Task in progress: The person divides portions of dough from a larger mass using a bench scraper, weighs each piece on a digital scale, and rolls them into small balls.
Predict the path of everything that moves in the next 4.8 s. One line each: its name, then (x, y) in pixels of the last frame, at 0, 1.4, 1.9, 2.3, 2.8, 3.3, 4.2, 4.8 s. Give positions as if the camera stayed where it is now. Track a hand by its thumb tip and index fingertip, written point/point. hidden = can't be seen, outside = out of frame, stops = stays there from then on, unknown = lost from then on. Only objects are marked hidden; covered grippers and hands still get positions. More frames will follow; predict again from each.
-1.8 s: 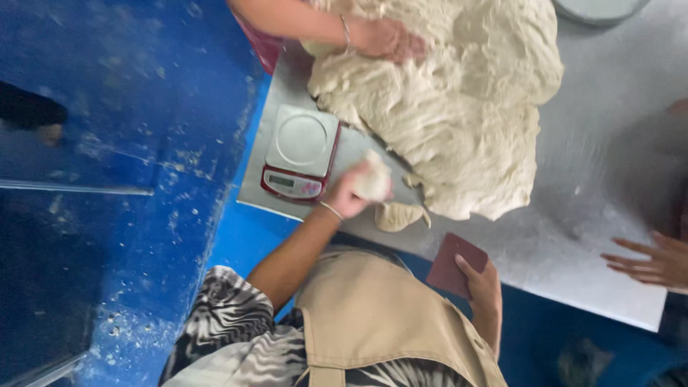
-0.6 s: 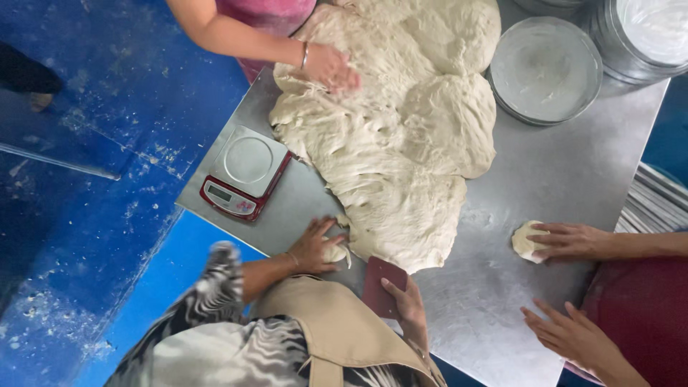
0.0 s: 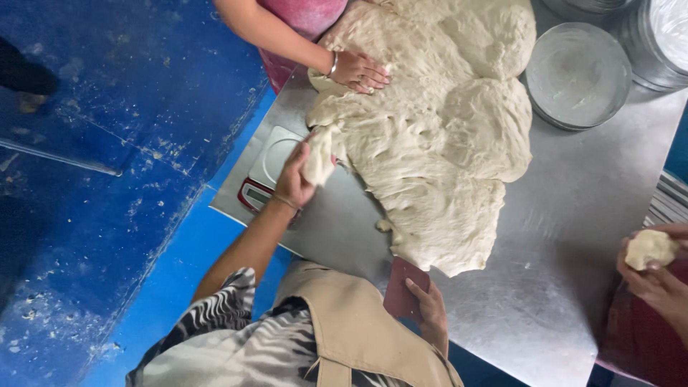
dark red bench scraper: (405, 288) (335, 222) (358, 216) (395, 215) (406, 234) (416, 215) (377, 228) (402, 147)
small dough portion: (318, 156) (287, 115) (296, 127) (263, 124) stops
left hand: (307, 147)/(319, 139) (307, 125)/(318, 115) (300, 164)/(311, 141) (325, 142)/(324, 119) (381, 201)/(354, 177) (390, 196)/(378, 178) (356, 192)/(371, 170) (380, 185)/(377, 160)
right hand: (409, 280)/(409, 272) (338, 210)/(343, 204) (360, 212)/(365, 206) (390, 208)/(406, 201) (410, 224)/(426, 213) (410, 212)/(427, 196) (375, 217)/(393, 196) (397, 151)/(409, 141)

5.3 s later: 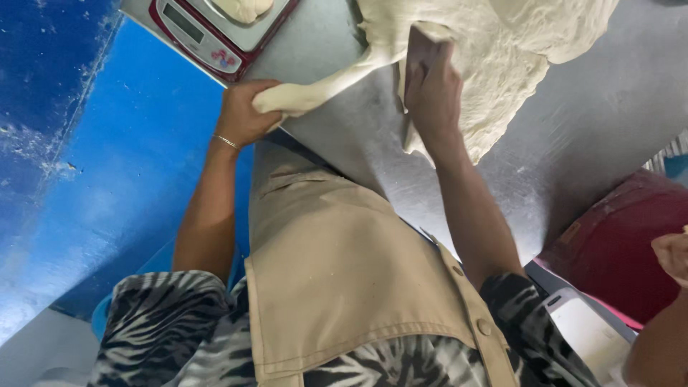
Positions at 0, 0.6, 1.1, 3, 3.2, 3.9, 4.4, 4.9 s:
dark red bench scraper: (419, 65) (324, 138) (337, 82) (352, 329) (354, 321) (339, 325) (285, 281) (250, 285)
small dough portion: (243, 8) (147, 29) (176, 62) (170, 1) stops
long strip of dough: (312, 94) (305, 45) hidden (372, 183) (372, 183) (361, 187) (375, 180) (373, 175)
left hand: (277, 118)/(278, 91) (131, 50)/outside (138, 40)/outside unknown
right hand: (406, 79)/(429, 59) (324, 130)/(348, 105) (337, 65)/(352, 47) (352, 320)/(370, 328) (355, 319)/(375, 327) (345, 320)/(363, 329) (291, 274)/(314, 284) (259, 282)/(281, 297)

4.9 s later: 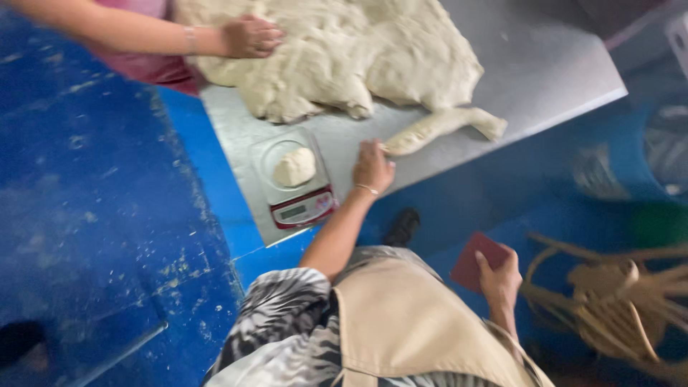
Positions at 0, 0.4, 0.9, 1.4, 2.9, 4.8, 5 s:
dark red bench scraper: (478, 262) (480, 271) (497, 269) (487, 276) (469, 171) (431, 185) (449, 205)
long strip of dough: (444, 123) (451, 114) (446, 118) (429, 109) (458, 118) (435, 139) (435, 139)
left hand: (390, 163)/(380, 144) (414, 158)/(414, 152) (396, 165)/(395, 160) (346, 41)/(328, 13) (398, 161)/(395, 156) unknown
right hand: (480, 253)/(502, 246) (480, 260)/(503, 255) (497, 259)/(521, 256) (489, 275)/(514, 272) (463, 164)/(482, 149) (425, 184)/(432, 166) (442, 198)/(453, 185)

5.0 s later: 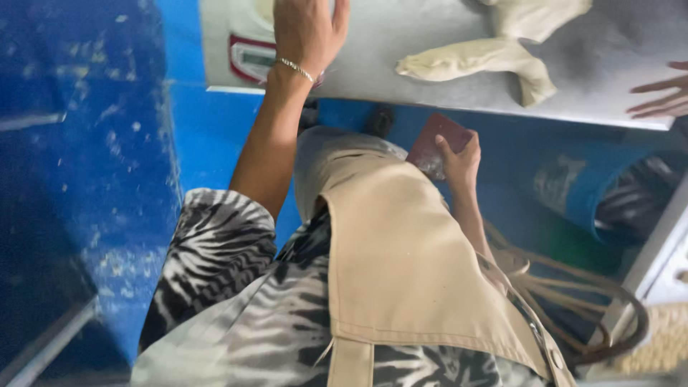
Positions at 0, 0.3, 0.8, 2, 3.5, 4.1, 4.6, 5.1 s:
dark red bench scraper: (437, 147) (457, 164) (454, 70) (537, 105) (546, 123) (584, 60) (489, 49) (566, 130)
long strip of dough: (484, 57) (513, 69) (532, 75) (529, 60) (557, 73) (512, 56) (583, 56) (632, 72)
left hand: outside (436, 81)/(444, 52) (438, 74)/(443, 58) (461, 80)/(478, 60) (502, 99)/(518, 60) (497, 65)/(505, 49) (467, 45)/(465, 33) (493, 49)/(487, 28)
right hand: (437, 135)/(457, 128) (453, 149)/(475, 141) (457, 53)/(492, 22) (534, 100)/(561, 76) (546, 116)/(577, 103) (577, 55)/(606, 29) (484, 41)/(509, 4) (568, 118)/(593, 110)

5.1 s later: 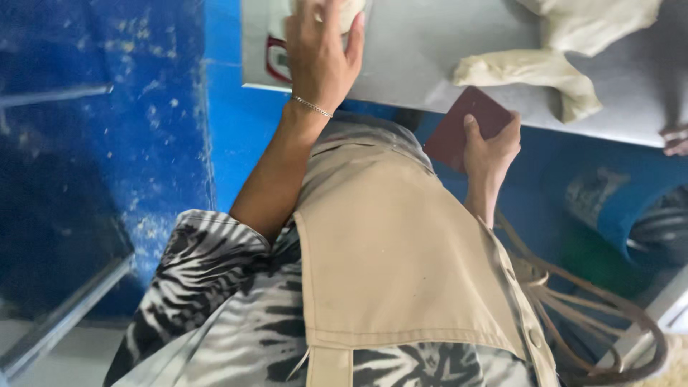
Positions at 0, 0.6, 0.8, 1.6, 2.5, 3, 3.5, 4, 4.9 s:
dark red bench scraper: (468, 129) (470, 108) (455, 68) hidden (361, 55) (415, 81) (393, 115) (376, 100) hidden
long strip of dough: (532, 69) (487, 58) (426, 67) (511, 110) stops
left hand: (368, 25)/outside (395, 48)/(397, 47) (393, 63)/(393, 60) (280, 48)/(275, 41) outside outside outside outside outside
right hand: (469, 115)/(495, 108) (469, 96)/(500, 80) (454, 65)/(482, 45) (290, 57)/(296, 31) (363, 36)/(390, 25) (417, 67)/(443, 69) (395, 95)/(422, 102) (386, 88)/(409, 93) outside

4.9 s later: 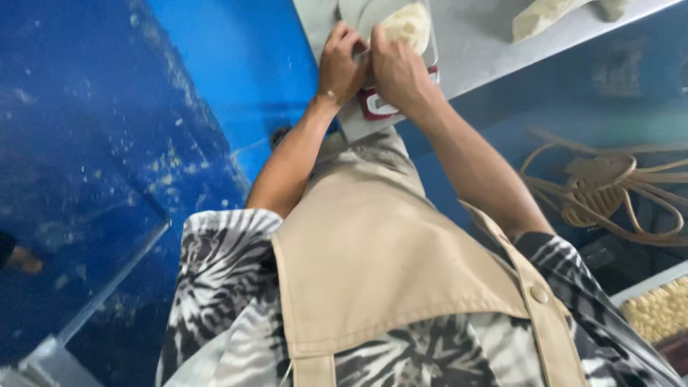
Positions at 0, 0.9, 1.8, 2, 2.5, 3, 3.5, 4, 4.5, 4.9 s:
dark red bench scraper: hidden (465, 180) (386, 117) (401, 107) (415, 120) (429, 109) (633, 7) outside outside outside
small dough portion: (406, 28) (406, 28) (246, 36) outside outside outside outside outside stops
long strip of dough: (559, 9) outside (478, 9) stops
left hand: (369, 54)/(367, 48) (516, 25)/(529, 1) (240, 17)/outside outside outside outside outside outside outside outside
right hand: (384, 68)/(382, 44) (468, 168)/(487, 155) (382, 105)/(401, 82) (399, 94)/(416, 79) (422, 105)/(436, 101) (440, 95)/(447, 93) outside outside outside outside

